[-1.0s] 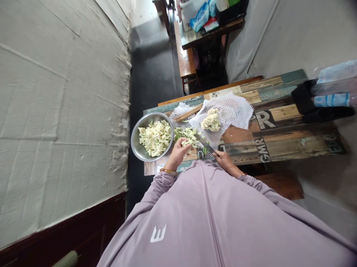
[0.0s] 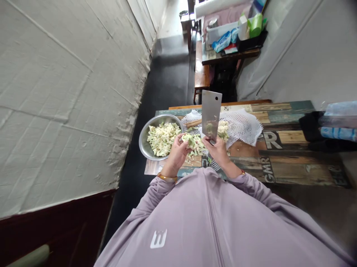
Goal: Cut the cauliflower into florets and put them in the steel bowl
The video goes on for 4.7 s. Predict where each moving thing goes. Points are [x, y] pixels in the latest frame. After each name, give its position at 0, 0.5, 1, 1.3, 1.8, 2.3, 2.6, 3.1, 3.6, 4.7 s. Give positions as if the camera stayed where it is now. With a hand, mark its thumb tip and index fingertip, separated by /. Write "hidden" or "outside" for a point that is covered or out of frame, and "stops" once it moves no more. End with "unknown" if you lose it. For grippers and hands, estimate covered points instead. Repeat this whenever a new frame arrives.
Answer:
steel cleaver: [211, 117] [179, 118] [159, 120] [157, 119] [155, 119] [155, 126] [155, 128] [164, 113] [163, 105] [160, 112]
small cauliflower piece: [190, 139] [174, 139] [159, 140] [154, 141] [153, 142] [157, 146] [158, 147] [143, 140] [153, 134] [149, 136]
left hand: [190, 141]/[185, 135] [174, 142]/[171, 133] [159, 145]/[160, 139] [152, 143]/[155, 139] [150, 142]/[155, 138] [157, 147]/[161, 145] [157, 148]/[160, 149] [145, 141]/[148, 140] [148, 137]/[156, 134] [148, 139]/[153, 130]
right hand: [203, 140]/[204, 141] [180, 141]/[181, 136] [164, 143]/[165, 137] [157, 142]/[160, 136] [153, 140]/[159, 135] [155, 145]/[160, 140] [156, 147]/[160, 142] [159, 131]/[166, 130] [154, 130]/[162, 126] [150, 129]/[159, 128]

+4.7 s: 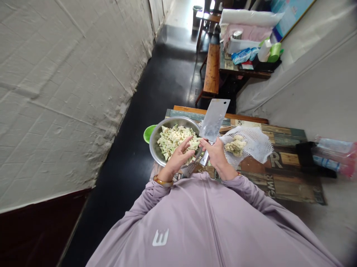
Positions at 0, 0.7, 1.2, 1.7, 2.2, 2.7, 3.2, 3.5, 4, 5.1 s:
steel cleaver: [214, 122] [209, 149] [222, 155] [231, 166] [234, 157] [221, 150] [217, 138] [210, 137] [201, 140] [199, 142]
small cauliflower piece: [193, 146] [209, 157] [218, 163] [229, 159] [201, 148] [192, 145] [193, 146] [186, 143] [187, 145] [190, 146]
right hand: [199, 139]/[204, 139] [222, 161]/[219, 153] [234, 168]/[229, 159] [239, 176]/[233, 174] [236, 170]/[234, 178] [223, 162]/[223, 170] [218, 155]/[218, 162] [213, 156]/[212, 165] [208, 160]/[210, 169] [211, 161]/[209, 166]

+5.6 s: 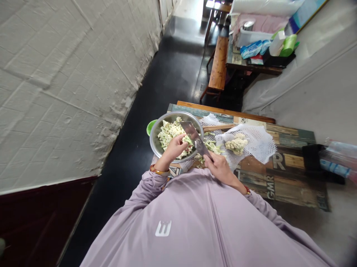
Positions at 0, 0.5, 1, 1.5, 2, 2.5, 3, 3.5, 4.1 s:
steel cleaver: [194, 137] [194, 137] [193, 139] [192, 138] [190, 144] [194, 143] [198, 141] [195, 137] [197, 128]
small cauliflower piece: [187, 140] [188, 141] [189, 143] [189, 144] [184, 150] [187, 149] [187, 148] [179, 149] [176, 129]
right hand: [206, 157]/[205, 163] [205, 155]/[203, 159] [204, 155]/[202, 160] [202, 155]/[200, 159] [196, 159]/[193, 158] [196, 159]/[190, 151] [200, 153]/[200, 157] [198, 150]/[199, 155] [200, 142]/[196, 140]

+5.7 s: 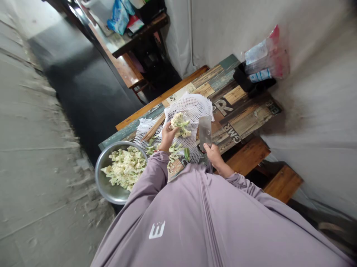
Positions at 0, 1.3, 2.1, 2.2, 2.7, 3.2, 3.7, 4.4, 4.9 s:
steel cleaver: [205, 133] [158, 174] [174, 168] [182, 164] [171, 153] [172, 158] stops
large cauliflower piece: [178, 122] [162, 162] [173, 175] [171, 175] [153, 182] [142, 188] [136, 180] [131, 185] [130, 185]
left hand: [179, 127]/[176, 121] [166, 174]/[160, 169] [174, 173]/[171, 172] [174, 175]/[168, 172] [138, 207]/[147, 174] [149, 205]/[118, 190] [138, 201]/[115, 191] [112, 212]/[114, 205] [114, 209]/[112, 199]
right hand: [203, 143]/[202, 147] [177, 175]/[167, 170] [185, 169]/[181, 167] [192, 165]/[190, 165] [186, 157]/[180, 154] [177, 164]/[174, 162] [135, 190]/[136, 178] [128, 195]/[133, 183] [123, 201]/[127, 191]

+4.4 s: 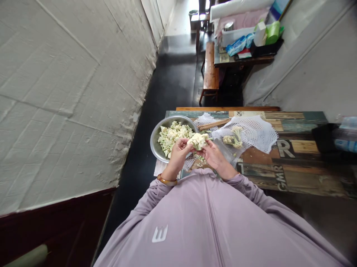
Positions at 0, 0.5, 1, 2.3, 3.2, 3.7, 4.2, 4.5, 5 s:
large cauliflower piece: [198, 141] [196, 141] [195, 139] [200, 137] [203, 134] [201, 136] [200, 137] [200, 129] [188, 136]
left hand: [194, 144]/[189, 142] [191, 144]/[188, 139] [195, 143]/[189, 139] [196, 137]/[193, 138] [197, 140]/[194, 137] [197, 145]/[197, 146] [198, 153]/[197, 156] [180, 143]/[181, 139] [185, 142]/[184, 130]

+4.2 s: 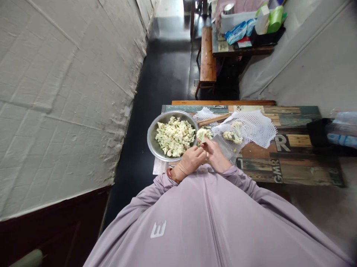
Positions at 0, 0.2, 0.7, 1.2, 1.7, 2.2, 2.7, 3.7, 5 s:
large cauliflower piece: [204, 136] [204, 128] [191, 135] [187, 134] [190, 143] [199, 136] [199, 140] [202, 143] [204, 147]
left hand: [203, 153]/[202, 157] [182, 143]/[183, 138] [189, 142]/[187, 129] [186, 133]/[190, 136] [190, 134]/[192, 142] [198, 139]/[196, 131] [195, 134]/[200, 143] [198, 147]/[199, 140] [200, 144]/[201, 144]

